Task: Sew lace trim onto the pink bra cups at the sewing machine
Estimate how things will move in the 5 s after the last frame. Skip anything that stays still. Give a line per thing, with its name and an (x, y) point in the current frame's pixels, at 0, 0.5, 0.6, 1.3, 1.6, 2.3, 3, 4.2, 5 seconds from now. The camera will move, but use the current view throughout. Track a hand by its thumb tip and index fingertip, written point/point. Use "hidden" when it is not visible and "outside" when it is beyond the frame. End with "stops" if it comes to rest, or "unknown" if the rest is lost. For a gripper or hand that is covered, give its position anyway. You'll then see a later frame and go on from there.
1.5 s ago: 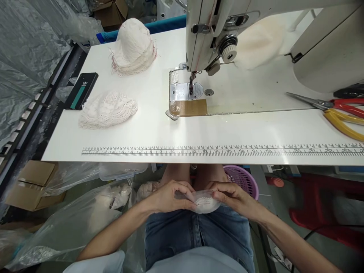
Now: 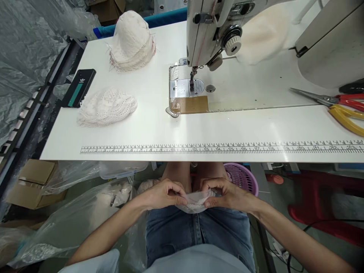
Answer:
pink lace bra cup: (196, 202) (193, 200) (193, 200) (194, 202) (191, 203) (191, 204) (190, 203) (191, 207) (188, 204)
left hand: (191, 204)/(191, 205) (185, 206)/(189, 200) (183, 205)/(187, 201) (185, 205)/(186, 201) (180, 207)/(182, 203) (188, 211)/(187, 206) (184, 208)/(187, 205) (190, 213)/(183, 211) (189, 211)/(179, 210)
right hand: (203, 205)/(205, 202) (204, 196)/(205, 196) (203, 196)/(205, 196) (200, 207)/(198, 202) (197, 206)/(197, 205) (195, 211)/(193, 208) (195, 206)/(196, 206) (193, 205)/(196, 209) (192, 203)/(194, 205)

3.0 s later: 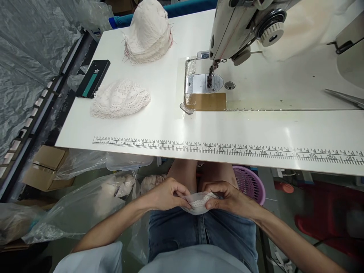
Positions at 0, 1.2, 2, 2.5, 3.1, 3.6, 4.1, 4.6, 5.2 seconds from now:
pink lace bra cup: (198, 203) (200, 207) (197, 204) (200, 206) (200, 202) (199, 203) (198, 203) (197, 205) (199, 217)
left hand: (192, 207)/(194, 205) (200, 213)/(191, 210) (198, 210)/(187, 208) (206, 210)/(187, 209) (199, 203)/(189, 207) (203, 211)/(188, 208) (198, 208)/(196, 207) (203, 219)/(194, 211) (212, 222)/(199, 214)
right hand: (205, 206)/(204, 207) (204, 206)/(206, 210) (202, 203)/(203, 206) (204, 206)/(207, 210) (201, 206)/(206, 205) (204, 199)/(206, 203) (203, 200)/(206, 203) (200, 206)/(206, 210) (206, 204)/(207, 214)

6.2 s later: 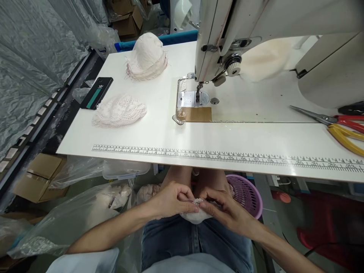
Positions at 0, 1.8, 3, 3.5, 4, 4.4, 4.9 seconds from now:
pink lace bra cup: (196, 212) (205, 206) (202, 211) (201, 209) stops
red and yellow handled scissors: (336, 125) (305, 202) (249, 223) (241, 218) (239, 216) stops
left hand: (205, 210)/(192, 208) (215, 209)/(209, 203) (209, 212)/(204, 209) (211, 208)/(201, 207) (209, 209)/(202, 206) stops
right hand: (200, 202)/(203, 209) (283, 204)/(283, 187) (238, 233)/(231, 208) (234, 226)/(230, 209) (232, 227)/(235, 215) stops

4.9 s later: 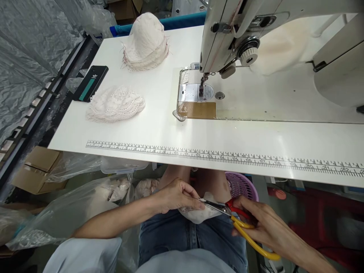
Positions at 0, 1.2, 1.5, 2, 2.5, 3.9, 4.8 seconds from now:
pink lace bra cup: (201, 210) (203, 211) (203, 211) (201, 216) (203, 218) (202, 214) (201, 212)
red and yellow handled scissors: (238, 218) (237, 219) (242, 216) (225, 209) (222, 208) (226, 208) (247, 231)
left hand: (208, 209)/(203, 206) (212, 209)/(205, 205) (212, 209)/(204, 207) (212, 218)/(204, 213) (209, 222)/(203, 215) (207, 221)/(206, 214) (206, 216)/(204, 213)
right hand: (231, 225)/(233, 214) (228, 226)/(233, 215) (231, 221)/(236, 210) (214, 221)/(219, 203) (210, 219)/(219, 205) (217, 216)/(223, 203) (240, 239)/(238, 218)

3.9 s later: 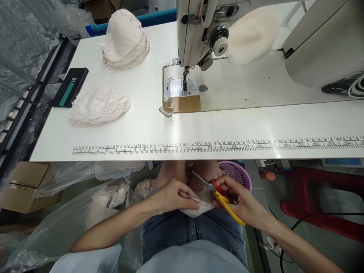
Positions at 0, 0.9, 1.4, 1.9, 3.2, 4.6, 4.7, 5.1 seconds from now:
red and yellow handled scissors: (219, 195) (240, 213) (259, 174) (286, 122) (296, 126) stops
left hand: (203, 209)/(201, 203) (201, 205)/(200, 203) (207, 207)/(204, 199) (202, 210)/(204, 199) (197, 215)/(201, 207) (195, 209)/(202, 203) stops
right hand: (211, 204)/(216, 190) (234, 222)/(231, 203) unknown

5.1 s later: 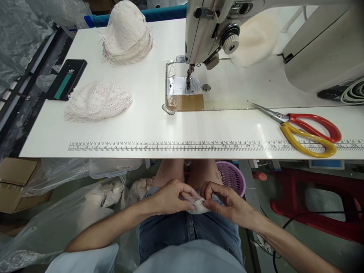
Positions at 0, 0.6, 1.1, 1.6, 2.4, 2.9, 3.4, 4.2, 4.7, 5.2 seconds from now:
pink lace bra cup: (198, 206) (198, 207) (199, 208) (196, 206) (194, 205) (195, 204) (194, 200) hidden hidden (81, 145)
left hand: (197, 208)/(202, 203) (196, 211)/(199, 205) (204, 212)/(201, 206) (200, 210)/(200, 205) (189, 209)/(193, 205) (195, 216)/(191, 212) (199, 211)/(192, 209) unknown
right hand: (203, 201)/(210, 204) (200, 203)/(203, 205) (203, 206)/(207, 206) (200, 207)/(204, 207) (204, 201)/(206, 204) (200, 203)/(202, 205) (194, 206)/(200, 208) unknown

